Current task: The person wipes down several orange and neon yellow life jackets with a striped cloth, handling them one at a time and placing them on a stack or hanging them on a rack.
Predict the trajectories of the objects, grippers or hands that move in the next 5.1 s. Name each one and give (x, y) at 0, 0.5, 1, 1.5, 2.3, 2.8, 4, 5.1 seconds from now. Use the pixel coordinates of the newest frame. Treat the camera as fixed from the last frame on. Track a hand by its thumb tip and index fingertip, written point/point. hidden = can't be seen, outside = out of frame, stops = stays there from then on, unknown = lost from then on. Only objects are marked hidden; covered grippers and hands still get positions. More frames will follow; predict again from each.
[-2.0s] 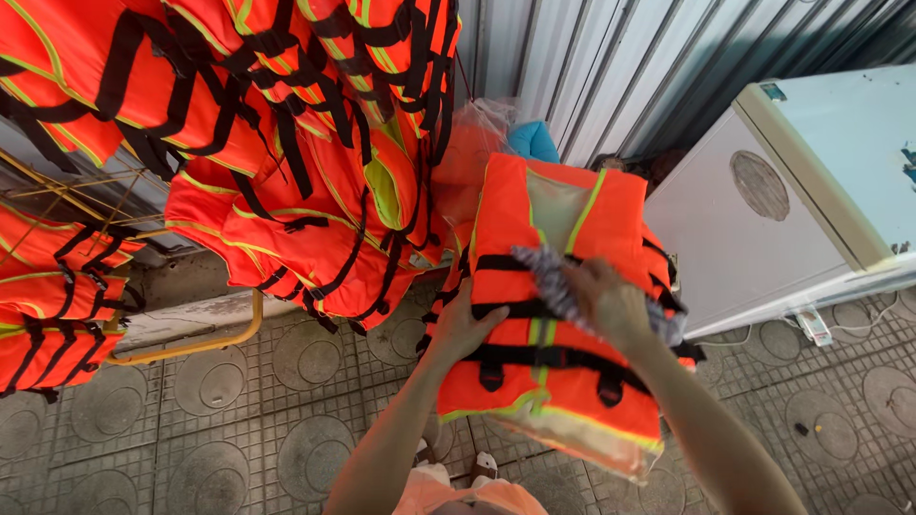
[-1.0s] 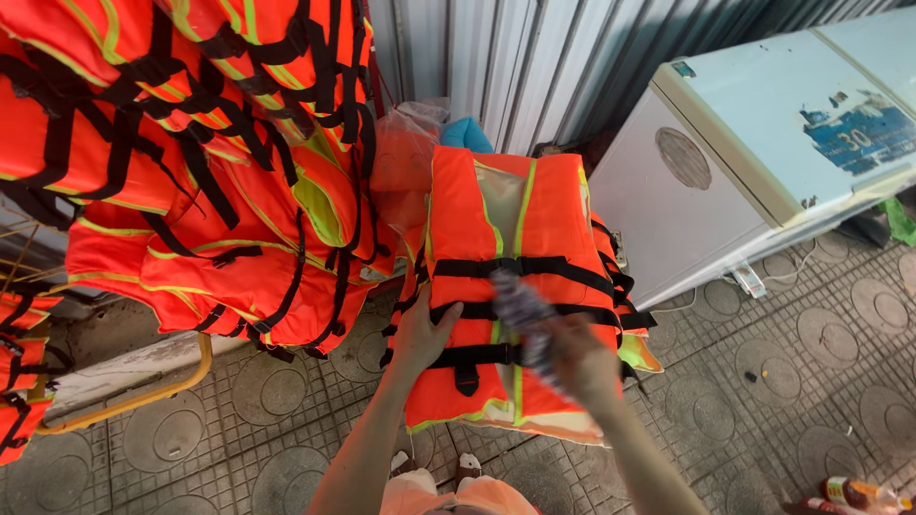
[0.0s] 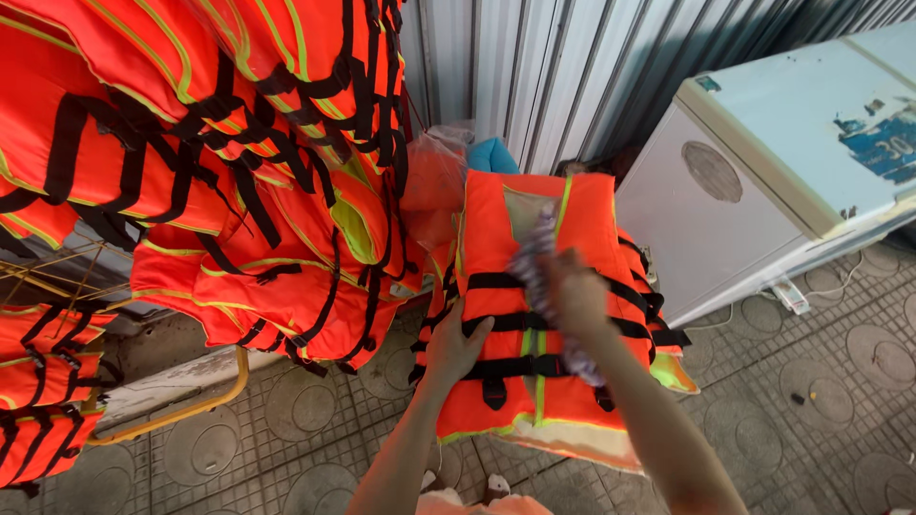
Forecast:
purple and white striped cloth: (544, 279) (664, 389) (686, 367) (600, 312) (533, 283) (504, 313) (599, 312) (564, 322)
orange life jacket with grey lining: (532, 312) (546, 318) (563, 333) (637, 337) (588, 324) (591, 318) (564, 310) (562, 284)
left hand: (492, 322)/(467, 297) (484, 321)/(454, 297) (491, 319)/(476, 296) (563, 314)/(565, 290) (563, 421)/(540, 342) (557, 418)/(519, 333) (553, 378)/(528, 314) (526, 333)/(497, 274)
right hand: (553, 282)/(544, 267) (678, 360)/(688, 337) (658, 384)/(651, 366) (600, 339)/(610, 307) (537, 250)/(538, 239) (538, 327)/(526, 301) (617, 318)/(614, 291) (586, 336)/(586, 309)

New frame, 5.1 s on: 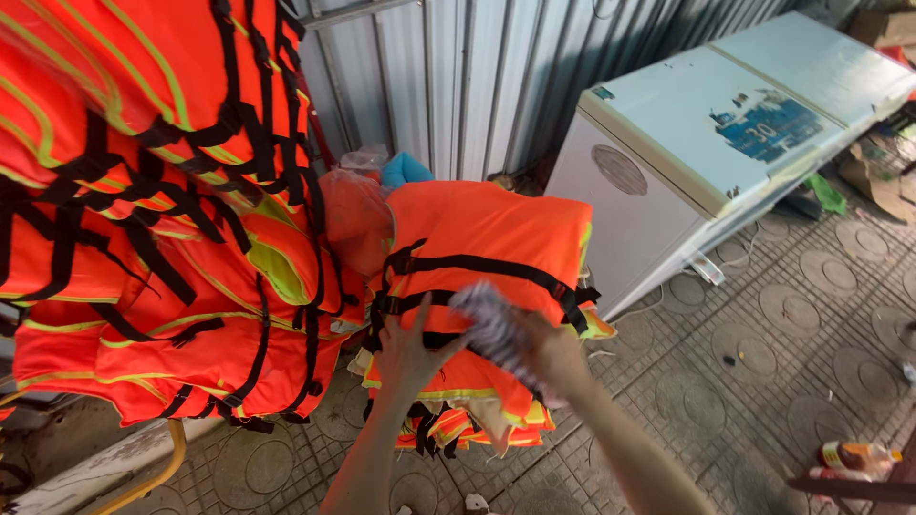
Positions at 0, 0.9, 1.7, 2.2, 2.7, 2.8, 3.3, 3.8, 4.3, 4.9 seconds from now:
purple and white striped cloth: (494, 329) (496, 296) (400, 312) (398, 294) (494, 236) (463, 253) (492, 248) (279, 377) (83, 511) outside
orange life jacket with grey lining: (484, 293) (464, 287) (462, 291) (470, 290) (465, 306) (467, 309) (439, 286) stops
left hand: (463, 346)/(425, 295) (409, 318)/(381, 305) (394, 326)/(380, 311) (407, 323)/(379, 302) (409, 327)/(376, 307) (415, 318)/(381, 294) (424, 353)/(399, 317) (277, 420)/(255, 388) outside outside
right hand: (517, 338)/(511, 312) (498, 331)/(500, 314) (421, 324)/(422, 310) (426, 305)/(421, 298) (495, 215)/(494, 197) (478, 244)/(472, 224) (491, 234)/(491, 217) (273, 359)/(266, 339) (68, 487)/(69, 473) outside

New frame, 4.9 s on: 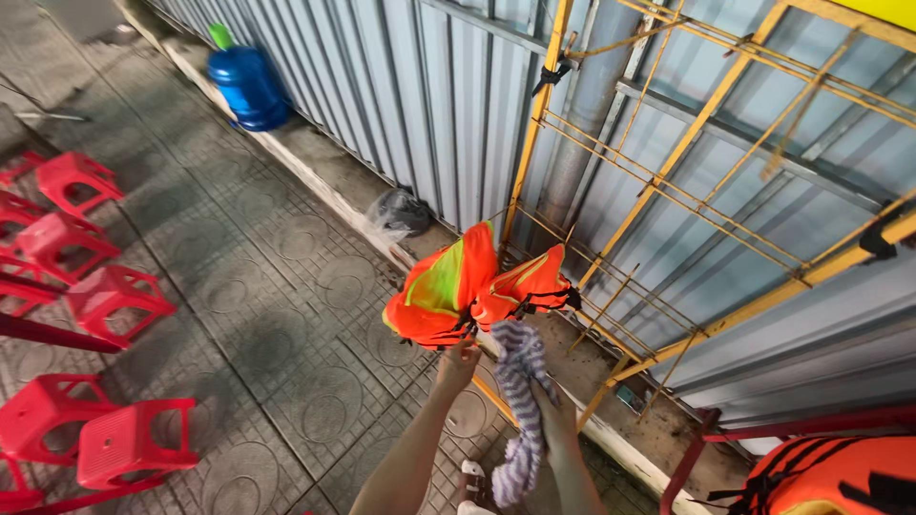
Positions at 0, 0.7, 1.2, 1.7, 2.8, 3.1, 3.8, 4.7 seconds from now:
purple and white striped cloth: (521, 401) (502, 369) (494, 369) (506, 409) (649, 486) outside outside outside
small orange two-strap life jacket: (527, 290) (511, 283) (456, 322) (448, 349) (538, 423) outside outside outside
left hand: (484, 347)/(474, 335) (480, 285)/(476, 279) (444, 299)/(442, 291) (398, 331)/(409, 324) (478, 358)/(490, 351) (592, 438)/(604, 427) outside outside
right hand: (536, 385)/(532, 380) (515, 370)/(515, 365) (507, 372)/(508, 369) (519, 415)/(516, 404) (674, 480)/(687, 463) outside outside outside

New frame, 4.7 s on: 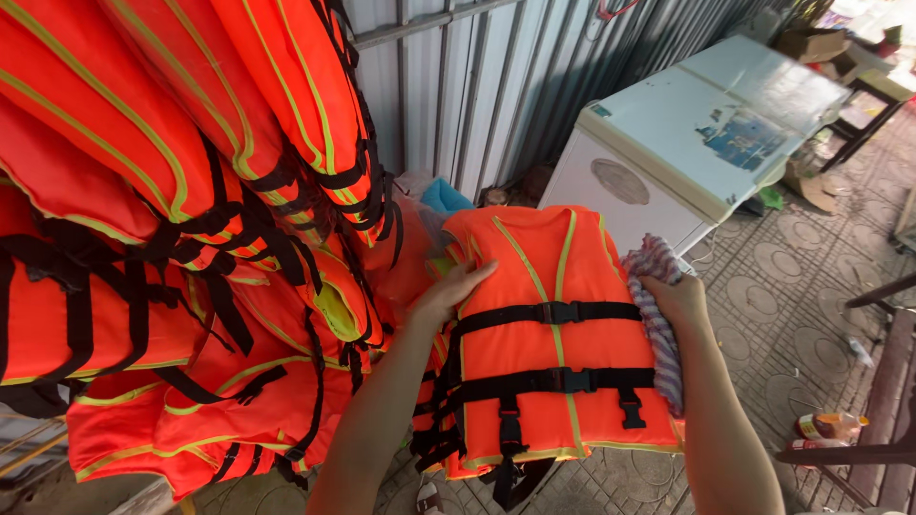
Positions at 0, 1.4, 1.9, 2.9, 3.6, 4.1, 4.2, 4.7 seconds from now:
purple and white striped cloth: (657, 308) (572, 240) (617, 278) (576, 301) (652, 216) (635, 349) (654, 315) (615, 294)
small orange two-strap life jacket: (551, 336) (552, 334) (553, 328) (550, 331) (566, 265) (560, 300) (539, 320) (542, 315)
left hand: (492, 257)/(489, 260) (491, 281)/(484, 255) (490, 271)/(482, 249) (494, 276)/(491, 258) (549, 165)/(522, 97) (605, 238)/(602, 188) (599, 254)/(586, 214) (598, 370)/(578, 316)
right hand: (644, 278)/(658, 278) (578, 251)/(575, 238) (623, 273)/(616, 252) (589, 314)/(580, 286) (641, 239)/(653, 195) (605, 265)/(596, 246) (656, 261)/(648, 244) (616, 298)/(619, 270)

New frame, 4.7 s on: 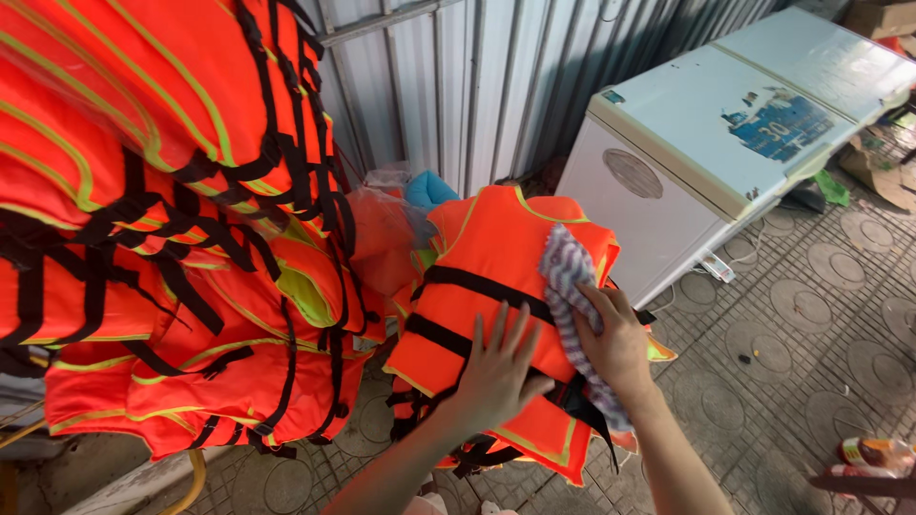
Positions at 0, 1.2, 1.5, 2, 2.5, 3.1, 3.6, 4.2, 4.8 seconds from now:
purple and white striped cloth: (575, 308) (505, 242) (518, 257) (553, 295) (580, 277) (598, 312) (556, 347) (605, 346) (488, 344)
small orange two-strap life jacket: (501, 322) (519, 324) (516, 319) (523, 309) (537, 312) (531, 308) (538, 304) (536, 306) (519, 278)
left hand: (554, 386)/(539, 327) (572, 427)/(573, 365) (571, 418)/(570, 359) (572, 407)/(564, 353) (478, 313)/(444, 293) (450, 312)/(446, 306) (448, 325)/(442, 317) (461, 335)/(438, 313) (441, 374)/(431, 341)
right hand: (576, 312)/(582, 282) (500, 257)/(492, 249) (536, 273)/(529, 253) (576, 317)/(568, 296) (577, 302)/(573, 273) (595, 334)/(596, 313) (577, 366)/(573, 338) (611, 345)/(613, 319) (498, 349)/(492, 331)

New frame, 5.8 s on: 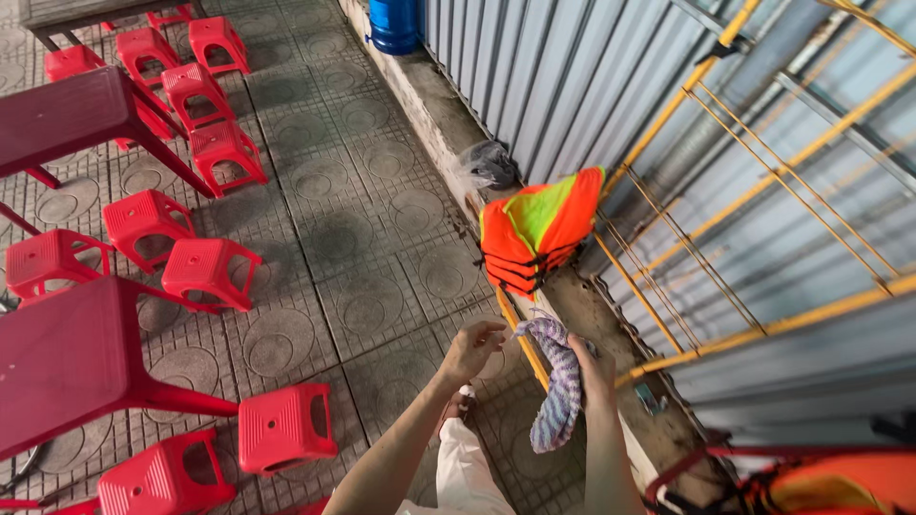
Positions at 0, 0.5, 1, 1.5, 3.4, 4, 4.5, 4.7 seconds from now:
purple and white striped cloth: (555, 383) (539, 279) (528, 234) (511, 262) hidden hidden outside outside
orange life jacket with neon yellow lining: (535, 229) (515, 225) (503, 197) (455, 200) outside outside outside outside
left hand: (499, 335)/(503, 326) (475, 261)/(461, 247) (464, 230)/(459, 231) (405, 195)/(408, 199) outside outside outside outside
right hand: (574, 339)/(571, 338) (554, 240)/(569, 229) (542, 202)/(550, 198) (512, 225)/(513, 217) unknown

